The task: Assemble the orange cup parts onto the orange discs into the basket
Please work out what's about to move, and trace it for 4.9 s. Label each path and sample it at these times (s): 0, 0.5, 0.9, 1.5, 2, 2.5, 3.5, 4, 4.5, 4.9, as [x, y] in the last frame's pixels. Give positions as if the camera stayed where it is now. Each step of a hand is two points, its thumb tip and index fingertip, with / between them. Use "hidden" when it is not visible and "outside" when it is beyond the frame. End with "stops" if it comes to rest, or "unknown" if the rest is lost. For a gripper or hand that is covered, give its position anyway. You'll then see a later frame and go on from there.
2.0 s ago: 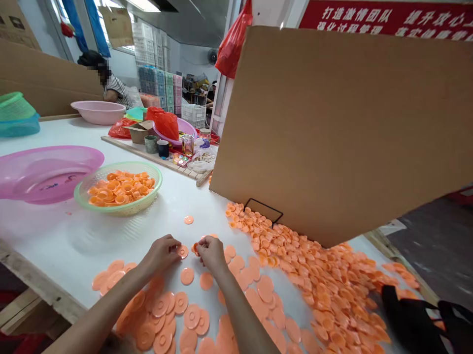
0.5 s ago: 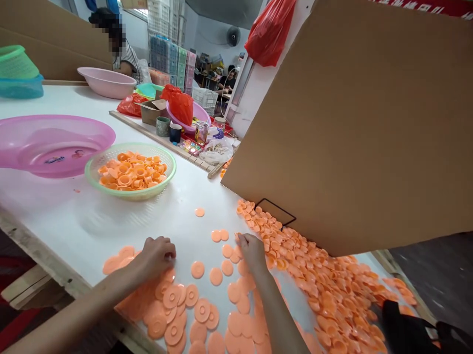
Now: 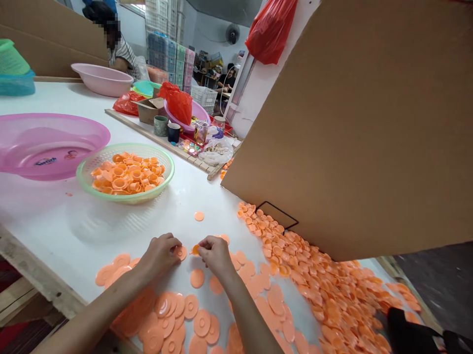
orange cup part: [196, 250] [190, 250] [184, 250] hidden hidden hidden hidden hidden hidden hidden
orange disc: hidden hidden hidden hidden hidden [179, 263] [176, 260] [145, 193] hidden hidden
orange cup part: hidden hidden hidden hidden hidden hidden hidden [243, 243] [203, 251] [214, 240]
left hand: [174, 256]/[180, 252] [180, 250]/[181, 252] [178, 247]/[180, 251] [145, 254]/[154, 248] [146, 252]/[152, 249] [172, 264]/[180, 254] [175, 262]/[173, 266] [147, 200]/[151, 197] [174, 242]/[175, 245] [169, 244]/[177, 245]
right hand: [202, 250]/[197, 248] [192, 249]/[188, 252] [204, 240]/[201, 244] [238, 239]/[238, 241] [225, 237]/[222, 238] [240, 235]/[238, 234] [183, 259]/[178, 261] [246, 241]/[242, 239] [207, 250]/[207, 251] [213, 243]/[211, 244]

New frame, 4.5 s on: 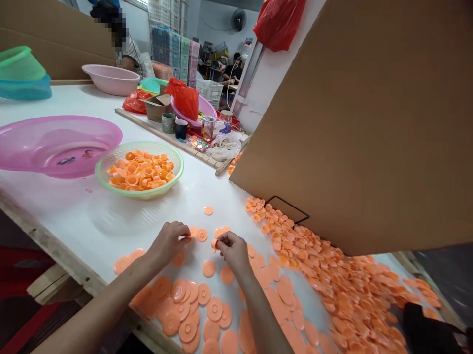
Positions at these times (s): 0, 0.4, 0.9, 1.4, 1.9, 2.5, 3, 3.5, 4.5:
orange disc: [192, 233] [190, 240] [211, 220] [186, 197] [157, 170] hidden hidden hidden hidden
orange cup part: [215, 244] [225, 233] [213, 217] [188, 195] [157, 169] hidden hidden hidden hidden
orange disc: [202, 235] [202, 235] [202, 235] [202, 235] [202, 235] [193, 213] [192, 211] [198, 211] hidden
orange cup part: hidden hidden hidden hidden [262, 226] [194, 213] [193, 210] [197, 211] hidden
left hand: [188, 235]/[189, 238] [183, 236]/[191, 238] [206, 219]/[210, 223] [212, 217]/[211, 219] [158, 168]/[157, 166] [191, 214]/[193, 215] [192, 211]/[191, 214] [193, 206]/[192, 210] [192, 237]/[193, 241]
right hand: [219, 243]/[219, 243] [225, 236]/[222, 237] [217, 218]/[215, 218] [214, 215]/[211, 216] [266, 225]/[262, 226] [198, 214]/[195, 213] [195, 212]/[195, 212] [214, 209]/[210, 211] [201, 235]/[199, 234]

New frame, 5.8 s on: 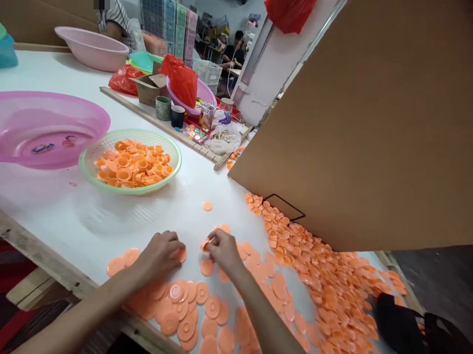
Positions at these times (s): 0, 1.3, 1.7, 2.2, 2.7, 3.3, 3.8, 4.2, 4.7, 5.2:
orange disc: [180, 255] [201, 198] hidden hidden hidden hidden hidden hidden hidden hidden
orange cup part: [205, 245] [203, 195] hidden hidden hidden hidden hidden hidden hidden hidden
orange cup part: hidden hidden hidden hidden [277, 264] [214, 284] [207, 283] [205, 278] [204, 281] hidden
left hand: [176, 260]/[185, 254] [189, 283]/[200, 272] [181, 287]/[196, 273] [185, 261]/[199, 248] [202, 272]/[215, 265] [202, 282]/[201, 288] [201, 277]/[200, 288] [202, 279]/[200, 287] [200, 284]/[200, 288] [144, 174]/[138, 168]
right hand: [211, 244]/[207, 240] [203, 194]/[206, 194] [255, 216]/[259, 204] [271, 248]/[261, 238] [277, 266]/[272, 262] [218, 281]/[214, 282] [214, 283]/[212, 288] [213, 283]/[211, 288] [210, 285]/[205, 292] [280, 244]/[275, 238]

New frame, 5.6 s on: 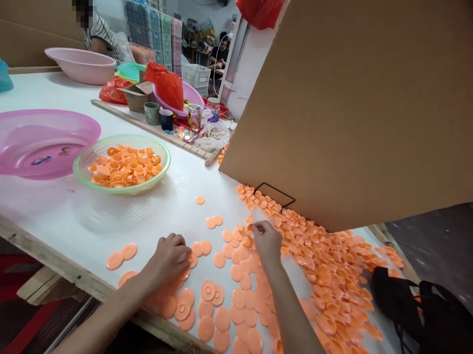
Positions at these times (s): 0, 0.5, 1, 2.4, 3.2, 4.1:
orange cup part: [251, 228] [196, 268] [194, 262] hidden hidden hidden
left hand: [184, 258]/[189, 256] [184, 268]/[188, 268] [189, 262]/[190, 266] [178, 267]/[188, 262] [189, 258]/[188, 263] [198, 287]/[204, 284]
right hand: [251, 226]/[250, 228] [202, 265]/[200, 268] [200, 264]/[197, 267] [201, 260]/[202, 264] [197, 263]/[194, 264] [252, 256]/[249, 257]

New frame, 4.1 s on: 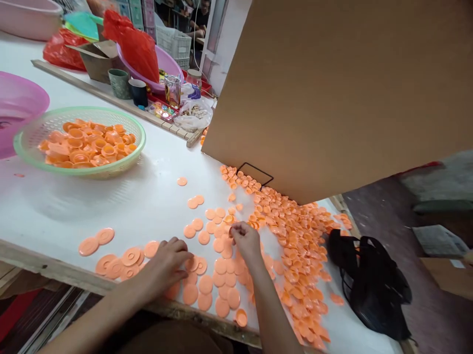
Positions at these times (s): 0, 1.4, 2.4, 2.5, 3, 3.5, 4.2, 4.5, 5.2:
orange disc: [191, 264] [124, 166] hidden hidden hidden hidden hidden hidden hidden
orange cup part: [232, 231] [125, 163] hidden hidden hidden hidden hidden hidden hidden
orange cup part: hidden [254, 212] [204, 257] [204, 255] [110, 154] hidden hidden hidden hidden
orange disc: hidden hidden hidden hidden hidden [195, 265] [200, 257] [205, 255] [160, 197]
orange cup part: hidden hidden hidden hidden hidden [238, 217] [205, 257] [207, 253] [161, 196]
left hand: [182, 261]/[188, 258] [121, 170]/[117, 169] [201, 258]/[197, 264] [202, 258]/[196, 265] [122, 159]/[116, 154] [165, 247]/[180, 233] [197, 256]/[197, 262] [202, 254]/[202, 259] [155, 199]/[159, 197]
right hand: [232, 229]/[230, 230] [251, 215]/[246, 210] [208, 262]/[208, 269] [208, 261]/[207, 270] [235, 215]/[230, 211] [242, 221]/[237, 219] [211, 256]/[209, 259] [212, 256]/[210, 259] [230, 213]/[233, 217]

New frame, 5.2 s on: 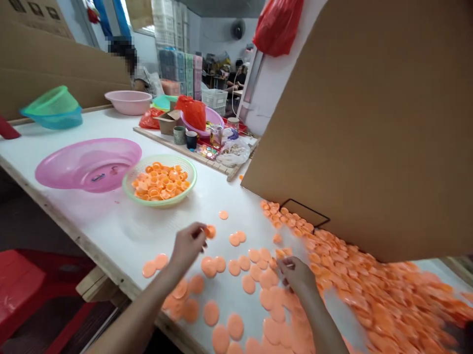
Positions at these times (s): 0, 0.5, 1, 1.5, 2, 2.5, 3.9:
orange disc: [210, 232] [173, 196] hidden hidden hidden hidden hidden
orange cup part: [211, 230] [174, 194] hidden hidden hidden hidden hidden
orange disc: hidden hidden hidden [229, 291] [226, 288] [233, 280] hidden
orange cup part: hidden hidden [268, 265] [258, 296] [232, 288] [235, 278] hidden
left hand: [206, 233]/[209, 231] [175, 196]/[172, 195] [175, 211]/[173, 205] [222, 284]/[230, 286] [223, 285]/[223, 294] [231, 281]/[230, 287] [207, 284]/[211, 280]
right hand: [277, 259]/[282, 265] [271, 258]/[272, 257] [269, 260]/[267, 257] [257, 285]/[259, 287] [239, 288]/[239, 293] [238, 286]/[236, 290] [266, 258]/[264, 257]

